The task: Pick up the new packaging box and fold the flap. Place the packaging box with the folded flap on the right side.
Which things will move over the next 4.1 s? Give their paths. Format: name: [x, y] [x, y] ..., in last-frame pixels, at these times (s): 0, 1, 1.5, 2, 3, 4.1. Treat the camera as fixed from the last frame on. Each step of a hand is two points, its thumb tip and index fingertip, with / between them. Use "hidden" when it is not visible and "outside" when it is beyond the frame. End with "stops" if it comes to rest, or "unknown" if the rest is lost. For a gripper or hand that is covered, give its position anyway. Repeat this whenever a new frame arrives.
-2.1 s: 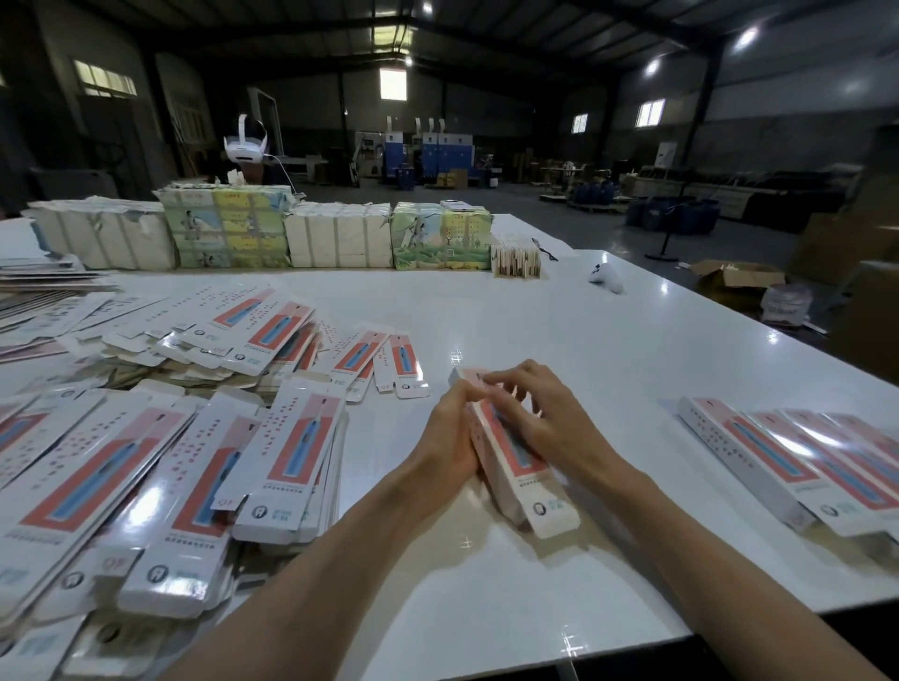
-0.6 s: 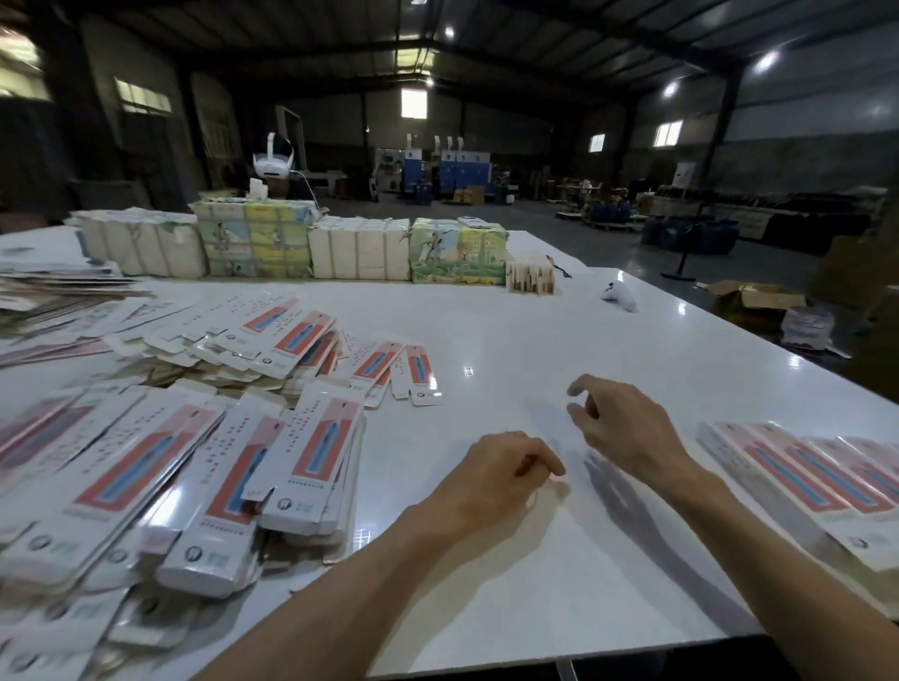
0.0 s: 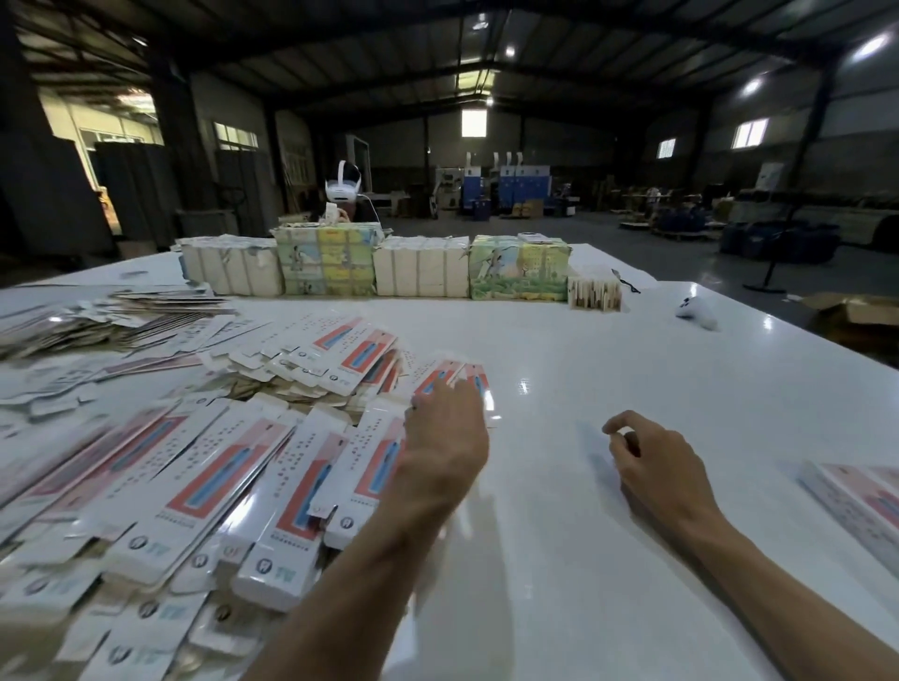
white and pink toothbrush box: [371, 473] [529, 437] [583, 487] [573, 485] [571, 471] [577, 497]
left hand: [468, 405]/[459, 390] [545, 402]/[535, 405] [575, 409]/[595, 444] [560, 402]/[597, 445] [569, 389]/[563, 362] [628, 473]/[588, 405]
right hand: [623, 437]/[607, 436] [609, 432]/[595, 429] [613, 408]/[604, 386] [587, 404]/[582, 402] [594, 400]/[601, 379] [620, 391]/[594, 402]

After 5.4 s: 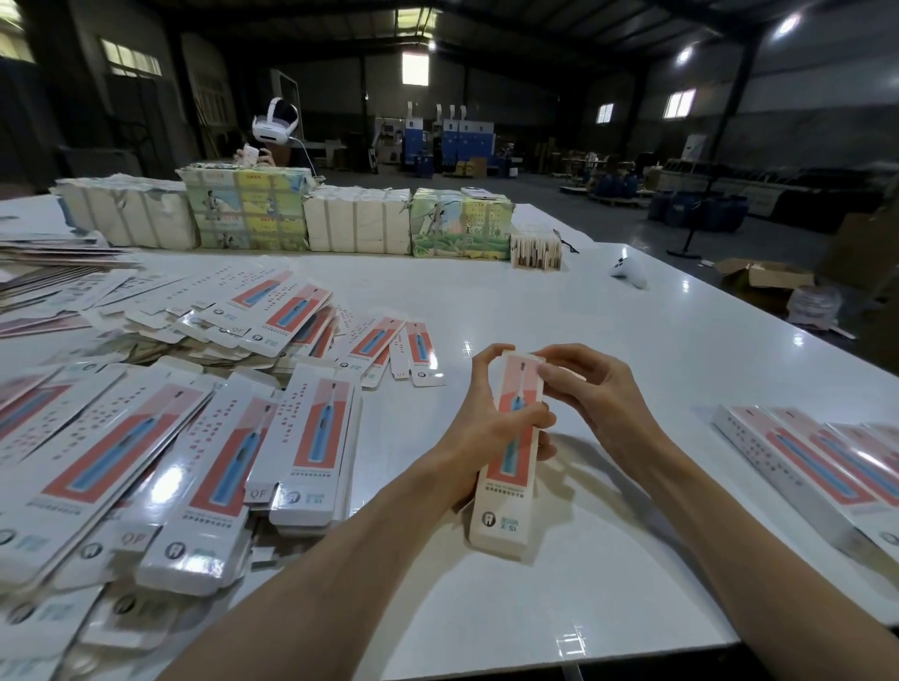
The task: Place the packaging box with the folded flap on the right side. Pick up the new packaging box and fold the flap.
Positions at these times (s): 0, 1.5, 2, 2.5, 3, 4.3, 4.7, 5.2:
white and pink toothbrush box: [511, 447] [818, 478] [791, 465] stops
white and pink toothbrush box: [313, 438] [313, 438] [313, 438] [313, 438] [316, 451] [521, 432] [519, 435] [500, 422]
left hand: [555, 413]/[514, 348] [566, 451]/[582, 456] [549, 430]/[572, 441] [445, 352]/[439, 347] [352, 422]/[299, 350] [491, 354]/[533, 379] [497, 360]/[527, 396] [495, 356]/[527, 393]
right hand: [542, 361]/[537, 358] [746, 443]/[750, 421] [588, 372]/[583, 376] [564, 398]/[551, 399] [561, 397]/[547, 402] [555, 363]/[553, 341] [530, 356]/[527, 355] [526, 363]/[537, 339]

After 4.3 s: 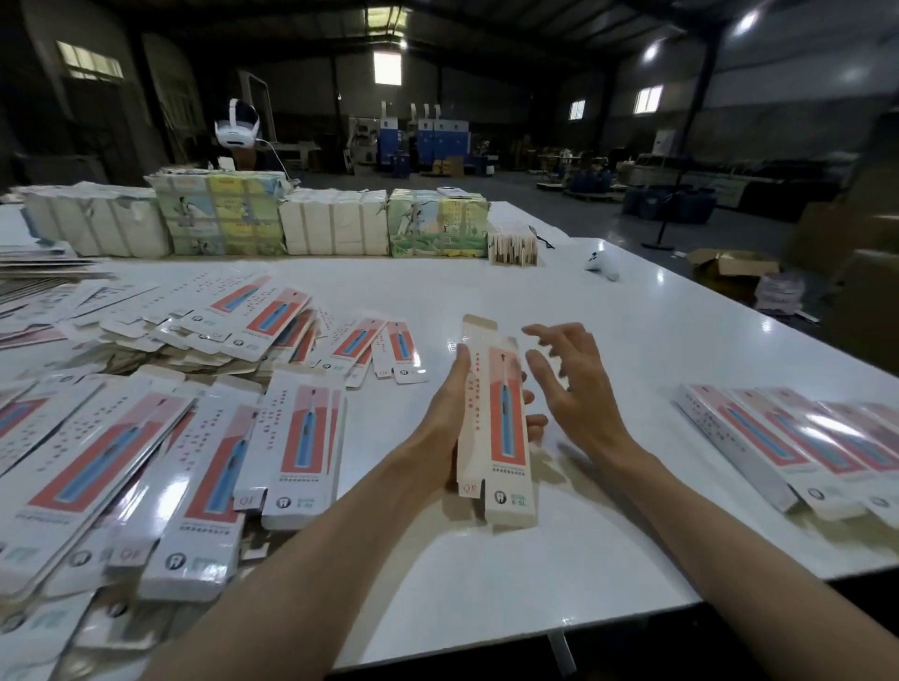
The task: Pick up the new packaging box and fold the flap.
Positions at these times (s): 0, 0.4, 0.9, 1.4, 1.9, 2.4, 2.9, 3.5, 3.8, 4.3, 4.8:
white and pink toothbrush box: [500, 421] [498, 425] [480, 412] [492, 419] [489, 434] [492, 444] [496, 449] [498, 448] [498, 449] [490, 440] [493, 440]
left hand: [469, 348]/[511, 371] [475, 354]/[506, 388] [474, 350]/[506, 384] [474, 346]/[479, 323] [529, 400]/[489, 342] [537, 411]/[500, 358] [539, 419]/[494, 343] [543, 426]/[516, 342] [541, 424]/[512, 355] [530, 407]/[493, 348] [531, 404]/[492, 367]
right hand: [531, 354]/[528, 334] [507, 349]/[504, 349] [503, 356]/[513, 332] [503, 356]/[513, 333] [514, 350]/[506, 352] [530, 351]/[510, 349] [531, 350]/[519, 355] [535, 355]/[521, 356] [533, 357]/[518, 360] [520, 356]/[507, 353] [516, 357]/[505, 353]

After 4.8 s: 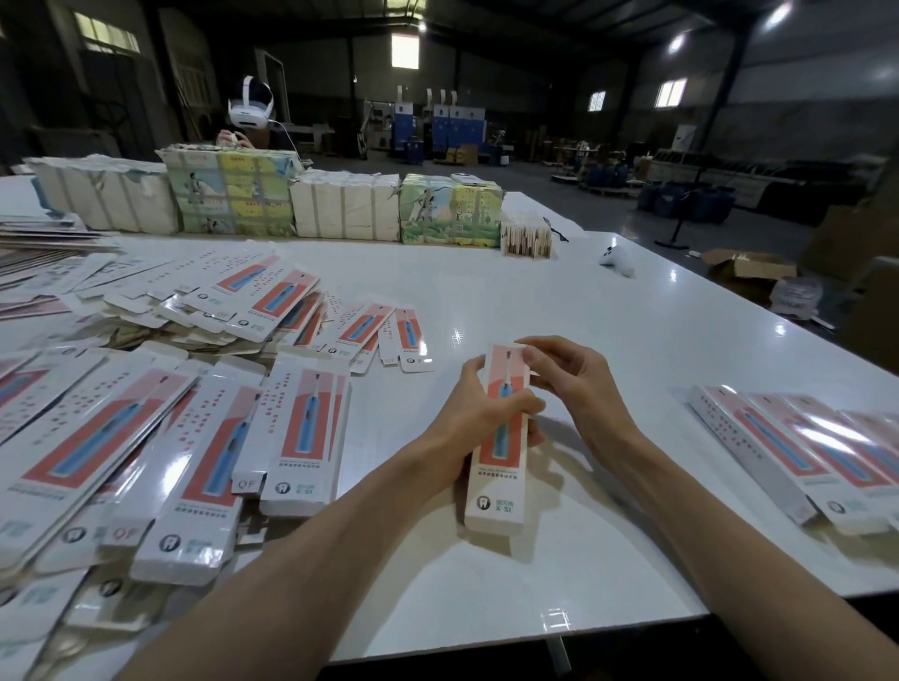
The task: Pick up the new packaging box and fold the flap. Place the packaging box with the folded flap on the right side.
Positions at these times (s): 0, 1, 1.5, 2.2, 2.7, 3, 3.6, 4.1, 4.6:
white and pink toothbrush box: [501, 435] [734, 442] [764, 445] stops
white and pink toothbrush box: [301, 428] [301, 428] [301, 428] [304, 437] [305, 443] [303, 441] [403, 354] [494, 406] [500, 417]
left hand: [541, 399]/[502, 359] [551, 442]/[571, 445] [546, 438]/[566, 444] [379, 370]/[340, 351] [341, 422]/[268, 360] [339, 419]/[267, 387] [421, 330]/[417, 334] [460, 343]/[512, 362] [484, 349]/[518, 379]
right hand: [528, 350]/[516, 346] [700, 428]/[711, 407] [624, 378]/[629, 362] [554, 384]/[540, 381] [553, 387]/[539, 383] [554, 388]/[538, 384] [549, 386]/[534, 382] [545, 364]/[540, 351] [517, 340]/[512, 339]

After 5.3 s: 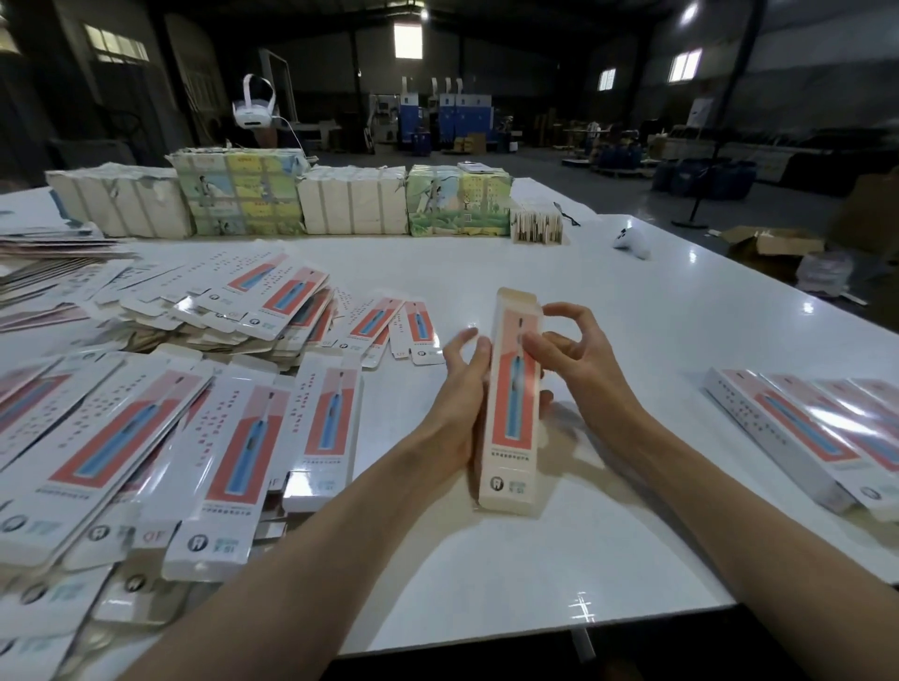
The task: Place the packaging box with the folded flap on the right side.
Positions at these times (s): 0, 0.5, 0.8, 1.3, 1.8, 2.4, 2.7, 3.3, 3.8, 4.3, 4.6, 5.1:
white and pink toothbrush box: [513, 400] [501, 417] [501, 420] [506, 429] [508, 433] [509, 437] [506, 431] [499, 430] [531, 419] [635, 376] [775, 435] [783, 427]
left hand: [490, 338]/[491, 329] [547, 391]/[497, 312] [545, 395]/[500, 324] [557, 408]/[514, 336] [556, 409]/[514, 330] [558, 413]/[526, 332] [552, 410]/[511, 322] [547, 401]/[503, 329] [498, 334]/[527, 349] [556, 419]/[572, 410] [570, 439]/[582, 440] [552, 419]/[567, 425]
right hand: [529, 329]/[542, 317] [519, 343]/[524, 330] [537, 323]/[531, 329] [548, 323]/[525, 338] [547, 333]/[532, 337] [546, 339]/[531, 342] [544, 334]/[524, 338] [524, 344]/[515, 338] [507, 354]/[498, 348] [612, 391]/[621, 340] [736, 411]/[742, 387] [573, 349]/[573, 341]

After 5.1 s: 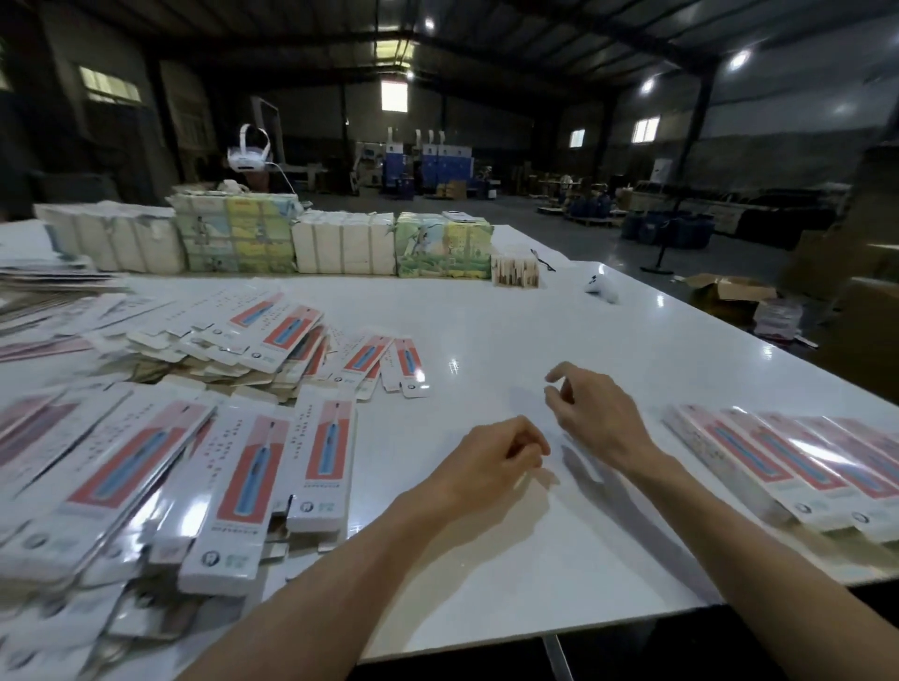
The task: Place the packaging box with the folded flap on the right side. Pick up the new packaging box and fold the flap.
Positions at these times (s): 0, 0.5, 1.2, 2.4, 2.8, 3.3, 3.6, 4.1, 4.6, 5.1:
white and pink toothbrush box: [244, 484] [244, 484] hidden [270, 494] [306, 428] [483, 426] [491, 438] [480, 435] [483, 434] [478, 441]
left hand: [532, 446]/[545, 452] [384, 385]/[370, 382] [364, 440]/[326, 391] [317, 468]/[256, 441] [340, 410]/[313, 399] [476, 367]/[497, 389] [458, 370]/[500, 395] [492, 375]/[509, 423] [465, 371]/[474, 370] [518, 414]/[478, 352]
right hand: [550, 384]/[549, 377] [535, 400]/[524, 396] [532, 406]/[518, 403] [531, 407]/[517, 409] [530, 406]/[516, 407] [534, 387]/[523, 382] [504, 370]/[503, 355] [503, 360]/[497, 364] [501, 368]/[507, 354] [502, 371]/[493, 366]

